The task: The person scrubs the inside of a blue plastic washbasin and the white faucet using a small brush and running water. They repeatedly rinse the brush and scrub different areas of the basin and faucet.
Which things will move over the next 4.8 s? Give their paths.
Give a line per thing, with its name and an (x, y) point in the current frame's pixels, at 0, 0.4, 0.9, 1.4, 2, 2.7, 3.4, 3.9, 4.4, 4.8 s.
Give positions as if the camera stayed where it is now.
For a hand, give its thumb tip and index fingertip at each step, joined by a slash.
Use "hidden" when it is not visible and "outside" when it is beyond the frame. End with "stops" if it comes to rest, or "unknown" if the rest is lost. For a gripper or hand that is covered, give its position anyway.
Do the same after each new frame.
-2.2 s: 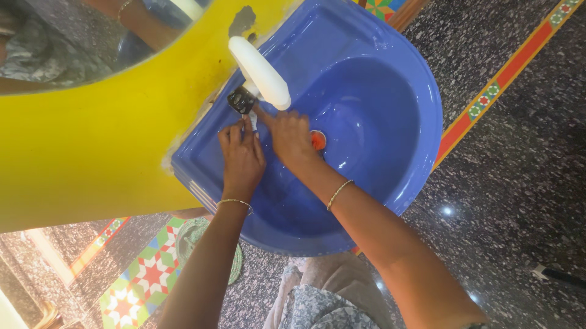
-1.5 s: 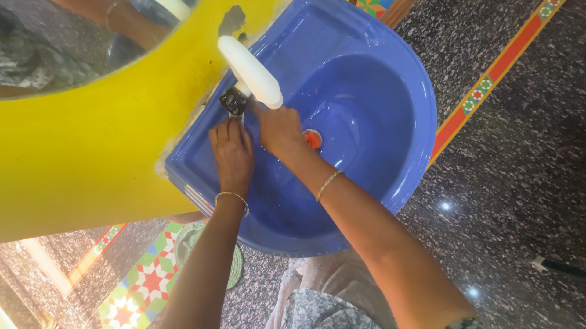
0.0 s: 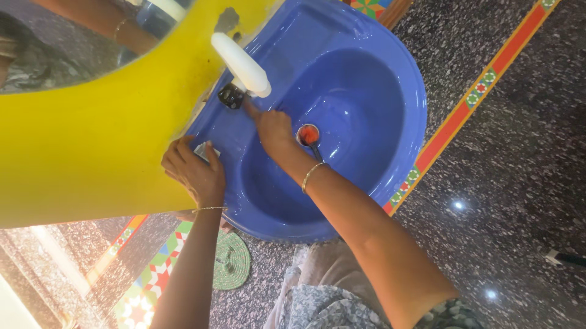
black brush with orange end: (316, 152) (316, 152) (316, 152) (316, 152) hidden hidden (310, 148) (291, 162) (222, 109) (217, 95)
left hand: (210, 145)/(189, 138) (223, 150)/(194, 136) (219, 149)/(194, 135) (217, 148)/(194, 134) (214, 153)/(193, 138) (213, 156)/(191, 142) (215, 153)/(197, 137) (297, 166)/(289, 144) (219, 125)/(224, 111) (214, 119)/(224, 108)
right hand: (269, 124)/(248, 89) (253, 126)/(244, 99) (248, 134)/(243, 106) (252, 134)/(242, 114) (291, 123)/(264, 100) (275, 136)/(267, 101) (310, 154)/(314, 140) (296, 163)/(293, 153) (245, 87)/(241, 76) (235, 80)/(237, 66)

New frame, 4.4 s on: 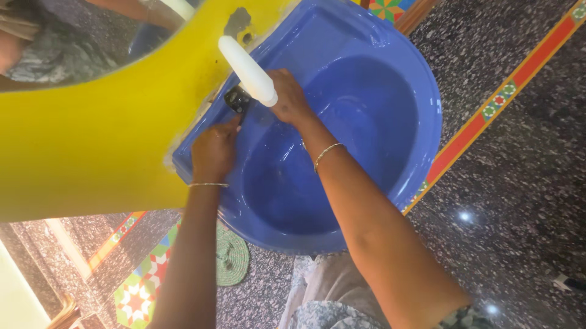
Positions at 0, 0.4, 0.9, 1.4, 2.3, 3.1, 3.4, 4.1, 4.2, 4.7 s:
black brush with orange end: (238, 121) (234, 112) (236, 128) (239, 130) (239, 128) (243, 130) (243, 128) (237, 119) (231, 121) (227, 105)
left hand: (234, 130)/(240, 116) (229, 124)/(240, 113) (230, 136)/(238, 133) (237, 125)/(243, 137) (236, 125)/(243, 138) (241, 129)/(246, 142) (239, 125)/(244, 139) (232, 120)/(233, 130) (229, 124)/(227, 133) (230, 112)/(227, 118)
right hand: (262, 92)/(259, 81) (253, 85)/(257, 71) (302, 94)/(307, 61) (384, 148)/(405, 101) (393, 107)/(428, 62) (394, 101)/(429, 61) stops

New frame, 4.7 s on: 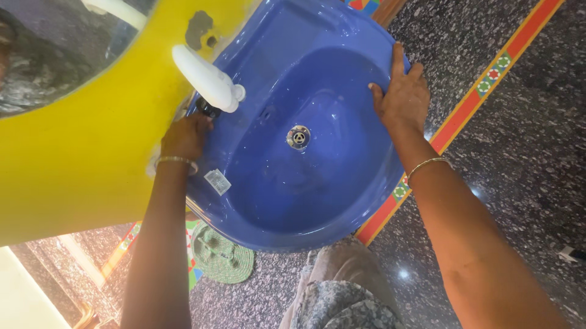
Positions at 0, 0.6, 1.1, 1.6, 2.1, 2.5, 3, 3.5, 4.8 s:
black brush with orange end: (201, 115) (204, 124) (211, 133) (215, 127) (222, 131) (229, 133) (226, 123) (214, 126) (206, 130)
left hand: (207, 121)/(206, 127) (203, 126)/(203, 134) (212, 139)/(207, 144) (213, 129)/(219, 142) (223, 131)/(231, 144) (227, 136)/(235, 149) (226, 126)/(233, 140) (210, 127)/(214, 138) (206, 137)/(199, 142)

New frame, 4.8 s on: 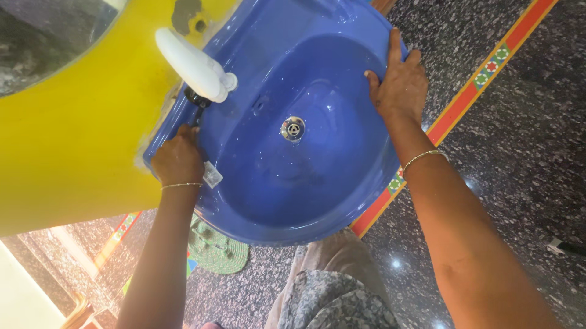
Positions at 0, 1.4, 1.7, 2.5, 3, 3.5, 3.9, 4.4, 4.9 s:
black brush with orange end: (197, 122) (203, 108) (199, 126) (214, 124) (217, 119) (219, 126) (225, 129) (222, 123) (223, 118)
left hand: (197, 129)/(190, 134) (201, 115)/(197, 118) (198, 131)/(201, 143) (214, 130)/(222, 146) (219, 118)/(228, 135) (219, 129)/(227, 147) (224, 133)/(231, 150) (223, 121)/(233, 138) (225, 119)/(234, 137)

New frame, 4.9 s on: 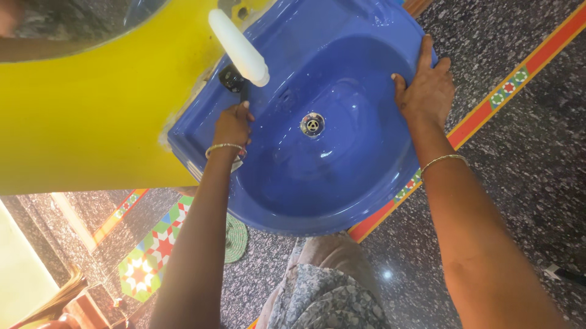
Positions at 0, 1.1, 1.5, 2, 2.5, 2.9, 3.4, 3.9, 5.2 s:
black brush with orange end: (244, 101) (235, 98) (225, 90) (219, 102) (219, 99) (219, 99) (229, 99) (238, 97) (250, 108)
left hand: (246, 101)/(252, 121) (233, 97)/(235, 114) (226, 94)/(219, 102) (221, 105)/(216, 110) (219, 103)/(213, 109) (220, 104)/(216, 111) (230, 100)/(229, 121) (242, 99)/(244, 121) (251, 109)/(260, 129)

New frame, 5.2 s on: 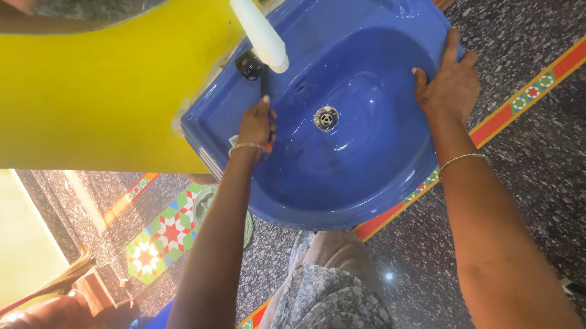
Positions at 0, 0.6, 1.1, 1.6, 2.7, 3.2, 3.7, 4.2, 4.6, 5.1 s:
black brush with orange end: (265, 96) (260, 96) (260, 94) (246, 78) (230, 81) (238, 77) (243, 80) (247, 83) (252, 84) (254, 88)
left hand: (265, 97)/(273, 118) (260, 101)/(261, 119) (263, 98)/(259, 106) (249, 83)/(239, 87) (232, 84)/(223, 95) (237, 77)/(231, 89) (241, 72)/(233, 85) (253, 79)/(247, 105) (256, 79)/(253, 106) (258, 89)/(254, 115)

